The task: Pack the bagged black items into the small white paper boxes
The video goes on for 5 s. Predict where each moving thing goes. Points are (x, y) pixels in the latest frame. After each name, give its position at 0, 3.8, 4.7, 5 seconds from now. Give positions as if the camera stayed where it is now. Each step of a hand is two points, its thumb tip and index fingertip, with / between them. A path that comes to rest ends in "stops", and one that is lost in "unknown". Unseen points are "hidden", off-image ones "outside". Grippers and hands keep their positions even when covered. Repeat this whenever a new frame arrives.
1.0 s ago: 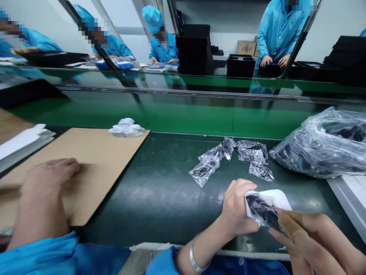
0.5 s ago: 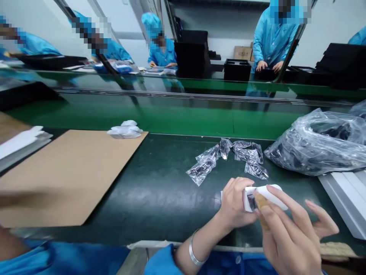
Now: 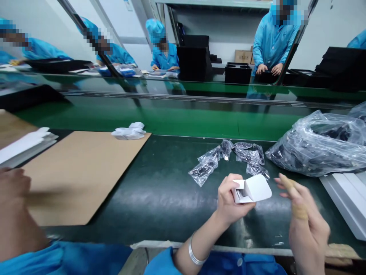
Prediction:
small white paper box: hidden (203, 169) (229, 184) (235, 190)
bagged black cable: (257, 170) (257, 170) (258, 186) (263, 188)
left hand: (256, 197)/(239, 187) (212, 186)/(199, 176) (231, 179)/(214, 168) (236, 186)/(231, 174)
right hand: (286, 204)/(281, 181) (264, 180)/(261, 170) (261, 189)/(261, 180) (270, 194)/(269, 186)

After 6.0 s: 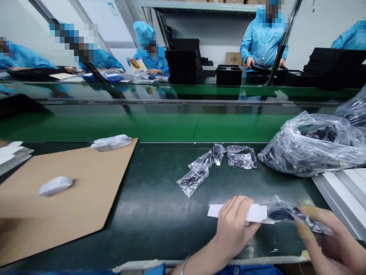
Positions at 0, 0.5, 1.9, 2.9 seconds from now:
small white paper box: (240, 213) (252, 207) (244, 212) (250, 215)
bagged black cable: (295, 215) (255, 214) hidden hidden
left hand: (254, 212)/(255, 208) (264, 212)/(251, 203) (256, 243)/(257, 220) (260, 229)/(256, 191)
right hand: (295, 230)/(295, 216) (260, 219)/(252, 216) (251, 219)/(254, 202) (258, 229)/(248, 213)

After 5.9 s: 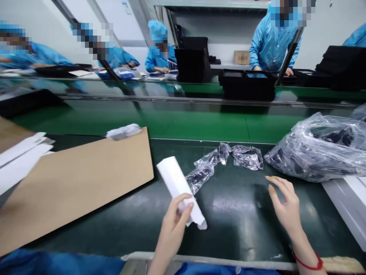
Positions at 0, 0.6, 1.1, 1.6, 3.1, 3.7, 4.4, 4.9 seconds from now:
small white paper box: (180, 191) (173, 221) (193, 198) (235, 201) (229, 195) (233, 196) (233, 206) (233, 210)
bagged black cable: (198, 178) (195, 181) (251, 170) (256, 216) (234, 190) hidden hidden hidden
left hand: (191, 203)/(189, 199) (192, 222)/(161, 211) (205, 196)/(198, 190) (240, 202)/(235, 198) (234, 200)/(222, 187) (241, 205)/(225, 187) (243, 225)/(230, 201) (254, 229)/(223, 183)
right hand: (271, 187)/(267, 179) (204, 188)/(192, 177) (250, 168)/(260, 145) (256, 221)/(250, 201) (252, 203)/(254, 185) (248, 206)/(257, 192) (235, 216)/(232, 207) (246, 215)/(231, 208)

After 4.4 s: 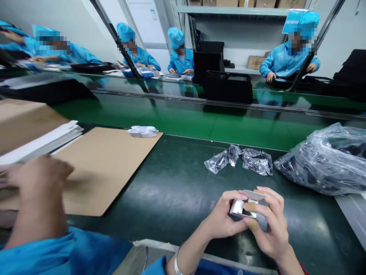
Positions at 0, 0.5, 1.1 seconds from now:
left hand: (254, 228)/(244, 202) (263, 234)/(236, 184) (262, 234)/(236, 183)
right hand: (247, 218)/(245, 208) (260, 217)/(247, 208) (252, 230)/(239, 218)

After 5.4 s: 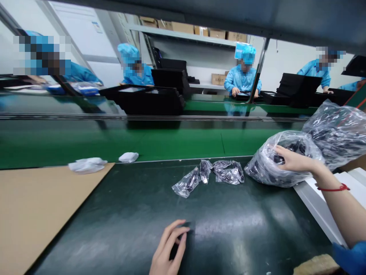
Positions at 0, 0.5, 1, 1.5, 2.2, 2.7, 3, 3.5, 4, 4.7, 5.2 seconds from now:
small white paper box: hidden hidden (86, 257) (95, 249) (182, 203) (197, 220) (196, 236) (200, 221) (203, 228) (208, 213) (210, 221)
bagged black cable: hidden hidden hidden hidden (239, 181) (234, 189) (230, 195) (220, 210) (228, 208) (212, 217) (214, 222)
left hand: (184, 238)/(188, 235) (181, 237)/(189, 236) (181, 238)/(189, 237) (120, 213)/(105, 208) (184, 205)/(173, 195) (207, 222)/(205, 215) (220, 231)/(215, 217) (220, 224)/(211, 205) (227, 213)/(218, 203) (224, 217)/(197, 200) (224, 222)/(199, 207)

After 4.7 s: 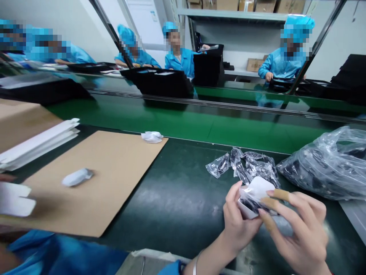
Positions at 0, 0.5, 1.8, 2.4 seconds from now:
small white paper box: (253, 199) (255, 206) (260, 211) (262, 212)
left hand: (263, 207)/(238, 183) (264, 212)/(240, 190) (267, 217)/(259, 197) (269, 213)/(263, 196)
right hand: (267, 207)/(265, 203) (269, 213)/(268, 206) (269, 224)/(263, 220) (273, 219)/(268, 220)

